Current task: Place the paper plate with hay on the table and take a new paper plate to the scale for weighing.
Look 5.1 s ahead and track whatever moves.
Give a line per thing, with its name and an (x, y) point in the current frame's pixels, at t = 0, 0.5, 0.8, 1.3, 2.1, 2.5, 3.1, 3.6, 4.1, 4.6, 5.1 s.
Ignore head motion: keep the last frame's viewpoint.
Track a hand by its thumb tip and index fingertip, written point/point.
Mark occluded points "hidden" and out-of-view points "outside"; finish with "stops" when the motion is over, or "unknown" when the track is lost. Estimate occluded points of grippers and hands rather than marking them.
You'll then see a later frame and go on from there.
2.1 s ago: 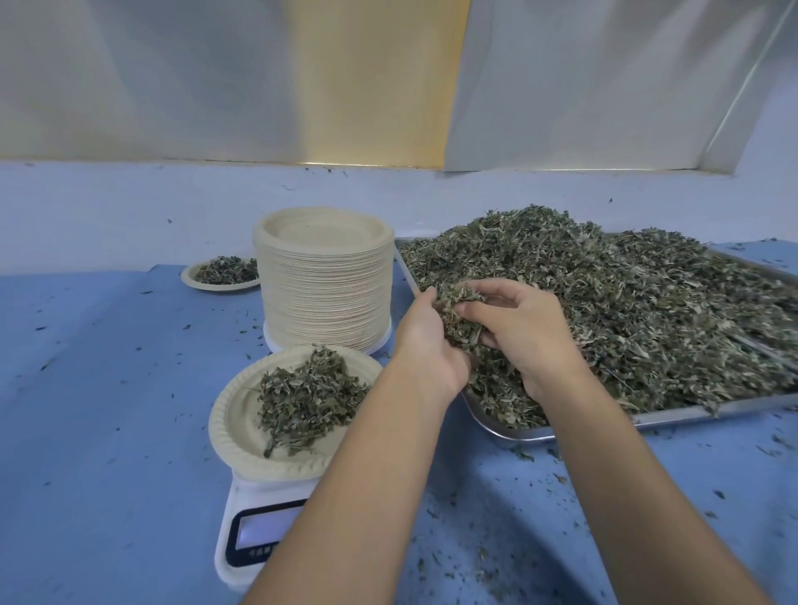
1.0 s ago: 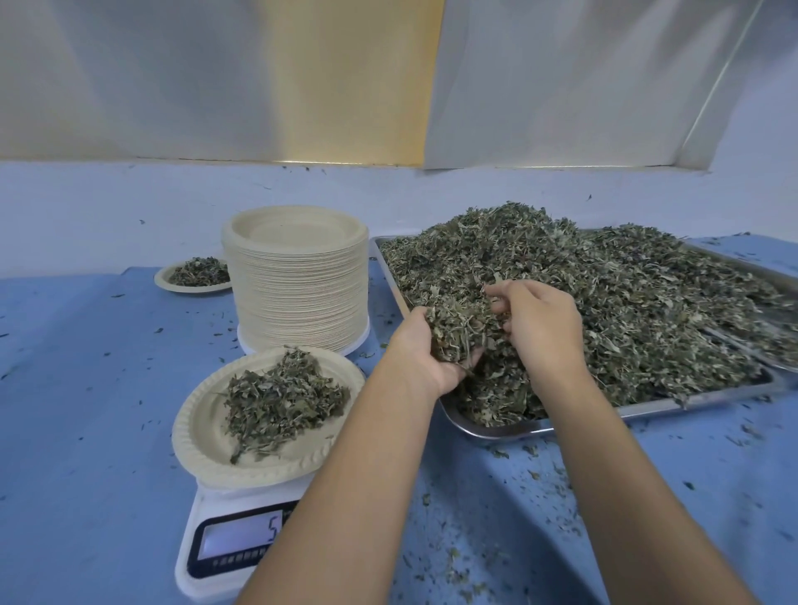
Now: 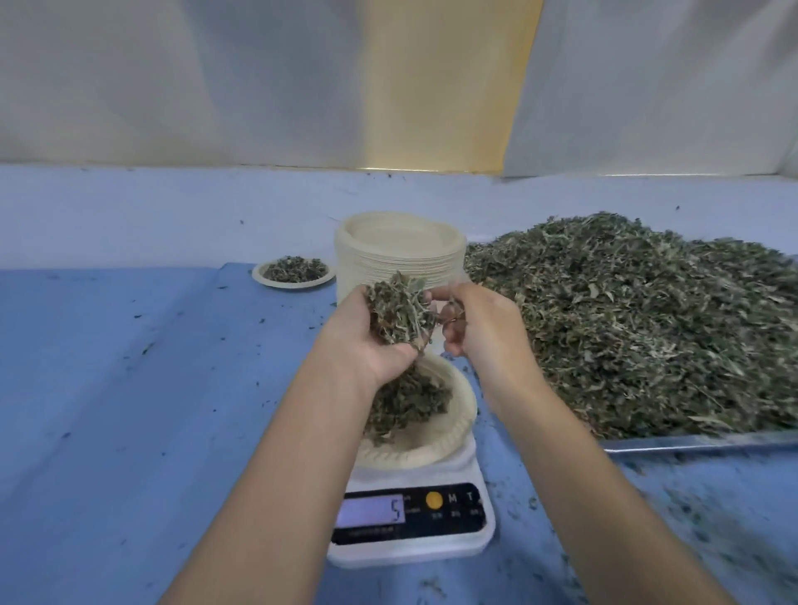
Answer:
handful of hay: (399, 311) (372, 329) (370, 334) (359, 338) (353, 324) (345, 323) (353, 315) (367, 324) (387, 331) (375, 325) (353, 317)
left hand: (399, 286)/(417, 277) (363, 305)/(381, 296) (357, 297)/(370, 297) (344, 302)/(357, 299) (340, 296)/(352, 294) (328, 299)/(341, 289) (342, 291)/(354, 284) (357, 296)/(367, 287) (387, 304)/(400, 287) (372, 305)/(379, 283) (353, 302)/(357, 279)
right hand: (453, 290)/(422, 299) (412, 325)/(409, 324) (425, 342)/(416, 343) (427, 349)/(423, 356) (350, 361)/(372, 362) (366, 362)/(389, 380) (388, 323)/(398, 336) (388, 311)/(386, 295) (384, 317)/(391, 301) (400, 325)/(400, 316) (373, 345)/(373, 346)

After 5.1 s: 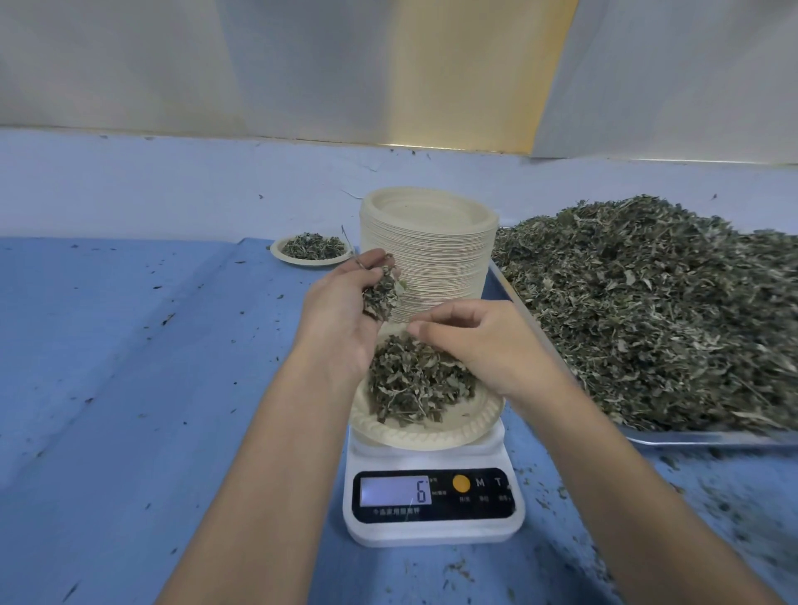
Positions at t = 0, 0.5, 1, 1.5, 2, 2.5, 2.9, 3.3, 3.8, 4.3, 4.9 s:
handful of hay: (382, 293) (403, 299) (416, 307) (386, 302) (388, 302) (391, 311) (377, 310) (374, 309) (381, 312) hidden hidden
left hand: (381, 277)/(388, 252) (406, 281)/(415, 256) (413, 270)/(439, 265) (382, 257)/(406, 253) (379, 264)/(399, 258) (385, 269)/(402, 260) (367, 264)/(388, 258) (363, 263)/(381, 257) (374, 267)/(393, 261) (423, 267)/(447, 255) (442, 274)/(459, 270)
right hand: (404, 322)/(403, 323) (421, 293)/(426, 279) (423, 305)/(431, 299) (424, 311)/(429, 317) (440, 281)/(441, 279) (443, 280)/(442, 280) (441, 281)/(440, 279) (438, 283)/(436, 282) (434, 296)/(427, 289) (433, 284)/(430, 289) (458, 259)/(453, 246)

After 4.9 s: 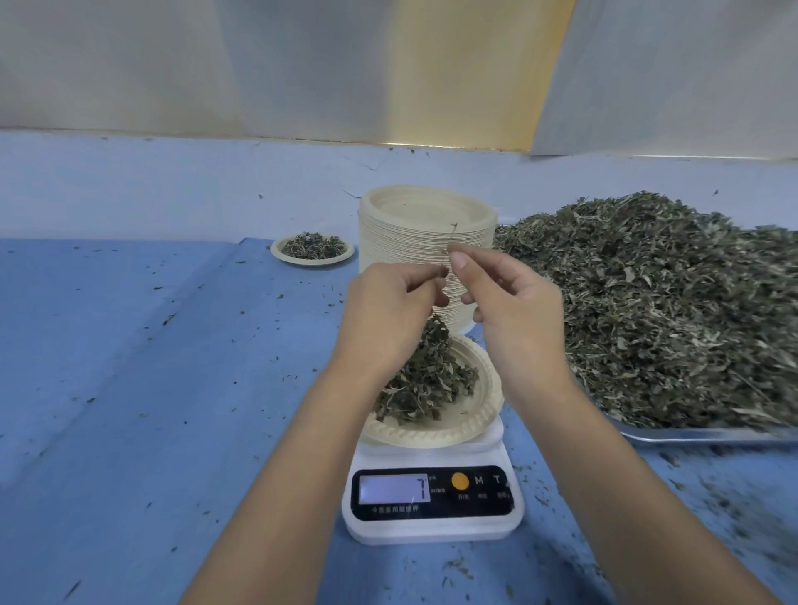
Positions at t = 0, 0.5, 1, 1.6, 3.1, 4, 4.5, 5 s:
paper plate with hay: (424, 385) (424, 385) (424, 385) (424, 385) (285, 333) (277, 294) (281, 283) (276, 281)
left hand: (439, 272)/(456, 268) (499, 267)/(507, 256) (579, 319)/(592, 319) (420, 263)/(449, 248) (225, 304)/(222, 287) (221, 304)/(219, 297) (232, 304)/(236, 291) (236, 295)/(247, 283)
right hand: (455, 257)/(450, 244) (540, 250)/(540, 249) (595, 315)/(588, 318) (509, 269)/(482, 259) (351, 263)/(337, 263) (290, 310)/(288, 311) (313, 305)/(296, 295) (299, 289)/(291, 279)

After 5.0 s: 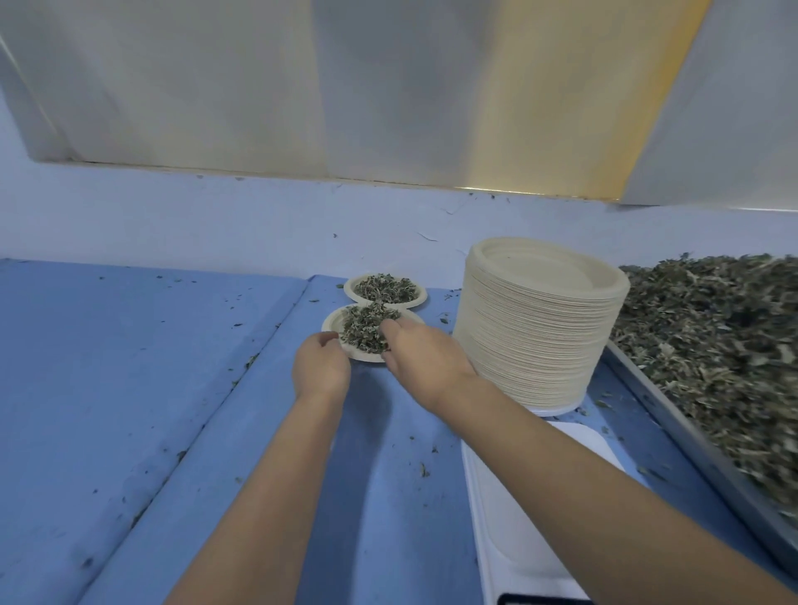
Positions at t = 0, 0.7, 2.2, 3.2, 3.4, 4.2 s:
beige paper plate: (549, 269) (548, 265) (550, 236) (571, 446) (563, 464) (561, 485)
left hand: (328, 344)/(336, 330) (436, 309)/(462, 293) (478, 302)/(496, 300) (464, 351)/(469, 391) (460, 371)/(458, 413) (454, 391)/(438, 420)
right hand: (396, 343)/(386, 330) (561, 287)/(540, 286) (558, 282)/(534, 266) (676, 381)/(646, 401) (661, 398)/(642, 422) (663, 413)/(636, 425)

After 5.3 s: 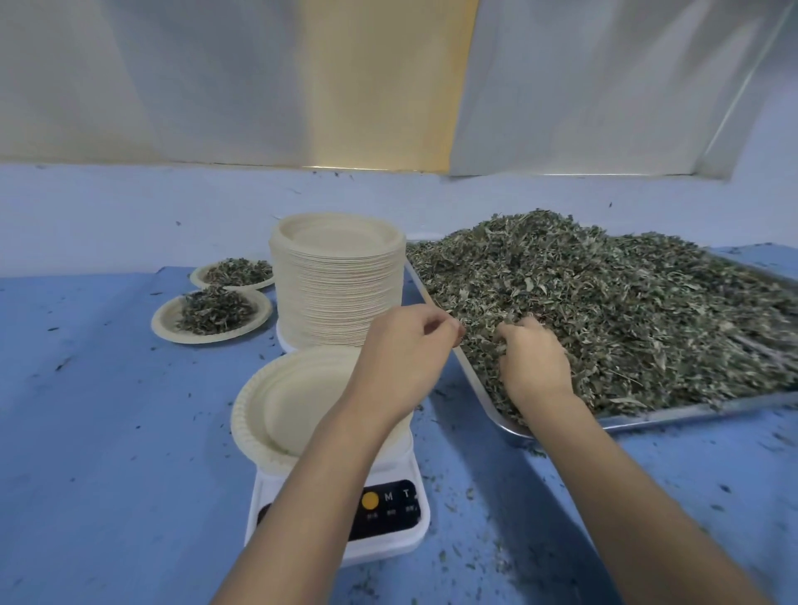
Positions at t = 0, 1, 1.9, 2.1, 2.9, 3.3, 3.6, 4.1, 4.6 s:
handful of hay: hidden hidden (527, 317) (530, 302) (466, 249) (351, 276) (334, 324) (321, 367) (318, 361)
left hand: (454, 317)/(468, 333) (451, 328)/(462, 349) (480, 322)/(486, 325) (482, 315)/(492, 318) (423, 305)/(462, 296) (308, 314)/(342, 307) (275, 312)/(313, 306) (289, 299)/(317, 312) (266, 308)/(292, 320)
right hand: (519, 354)/(501, 334) (473, 358)/(471, 330) (549, 293)/(550, 280) (547, 281)/(552, 271) (481, 230)/(459, 228) (358, 258)/(351, 241) (335, 300)/(319, 282) (302, 352)/(274, 337) (300, 351)/(289, 318)

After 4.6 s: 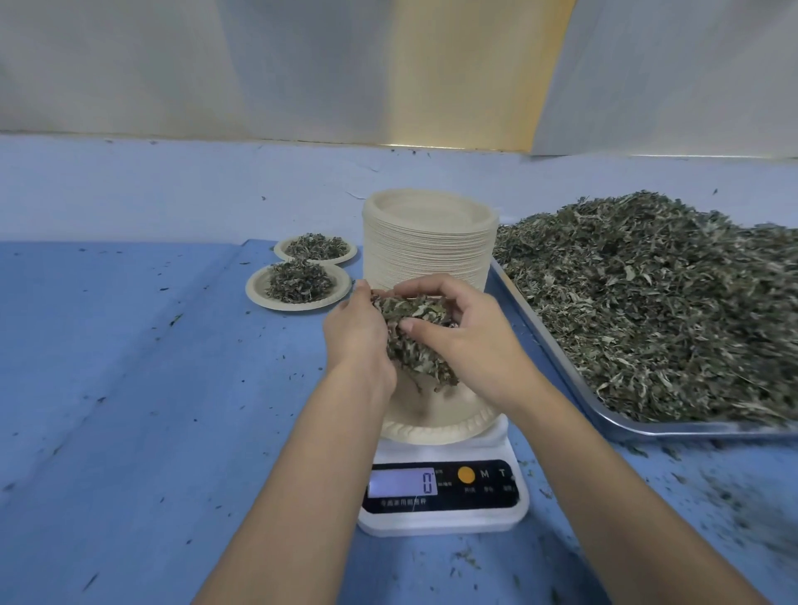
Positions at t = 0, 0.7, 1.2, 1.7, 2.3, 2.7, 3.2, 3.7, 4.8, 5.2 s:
handful of hay: (415, 333) (369, 306) (381, 308) (377, 302) (395, 296) (393, 300) (345, 296) (344, 297) (384, 299) (382, 299)
left hand: (364, 278)/(390, 291) (338, 263)/(362, 270) (356, 264)/(376, 272) (342, 264)/(374, 276) (375, 256)/(399, 272) (349, 264)/(378, 270) (317, 268)/(343, 275) (318, 271)/(344, 279) (369, 261)/(392, 258) (373, 263)/(390, 257)
right hand: (402, 322)/(395, 289) (423, 301)/(415, 280) (420, 288)/(413, 277) (375, 307)/(383, 279) (387, 317)/(389, 286) (393, 311)/(397, 286) (426, 292)/(431, 273) (418, 307)/(418, 325) (430, 311)/(400, 290) (414, 309)/(402, 285)

